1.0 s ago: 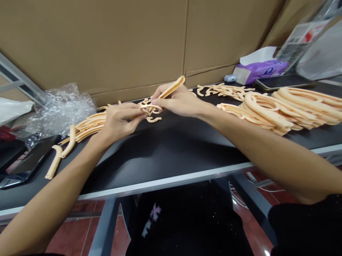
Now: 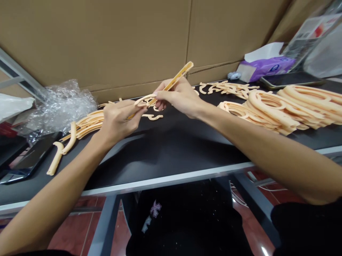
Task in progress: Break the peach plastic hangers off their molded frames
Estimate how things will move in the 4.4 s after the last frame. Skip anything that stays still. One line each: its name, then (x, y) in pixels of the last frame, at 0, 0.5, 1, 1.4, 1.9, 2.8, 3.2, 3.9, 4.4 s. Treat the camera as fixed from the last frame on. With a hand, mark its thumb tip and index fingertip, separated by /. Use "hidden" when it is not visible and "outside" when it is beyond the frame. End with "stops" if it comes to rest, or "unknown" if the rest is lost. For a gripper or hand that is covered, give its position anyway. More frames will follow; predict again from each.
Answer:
peach hanger hook with long arm: (159, 95) (154, 100) (144, 97) (139, 102) (136, 106) (128, 112) (136, 120) (139, 122) (139, 123)
small curved peach hanger piece: (152, 117) (152, 117) (152, 117) (152, 117) (152, 117) (159, 98) (162, 87) (156, 83) (162, 75)
left hand: (145, 109)/(147, 109) (147, 105)/(145, 107) (138, 99)/(134, 101) (131, 96)/(131, 97) (135, 98)/(132, 100) (135, 113)/(130, 111) (142, 122)/(138, 120) (142, 123)/(138, 122) (143, 124)/(139, 123)
right hand: (148, 96)/(151, 96) (150, 98)/(153, 100) (159, 119)/(158, 123) (162, 111)/(162, 115) (165, 104)/(165, 108) unknown

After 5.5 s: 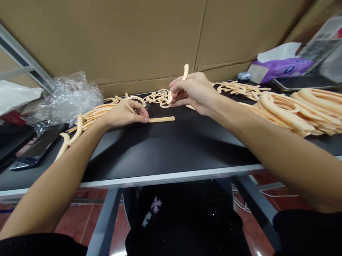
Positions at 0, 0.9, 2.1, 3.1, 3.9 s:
small curved peach hanger piece: (178, 85) (175, 91) (176, 102) (175, 102) (175, 99)
right hand: (166, 92)/(173, 87) (166, 104)/(172, 94) (171, 113)/(176, 112) (173, 110)/(180, 111) (174, 109)/(177, 111)

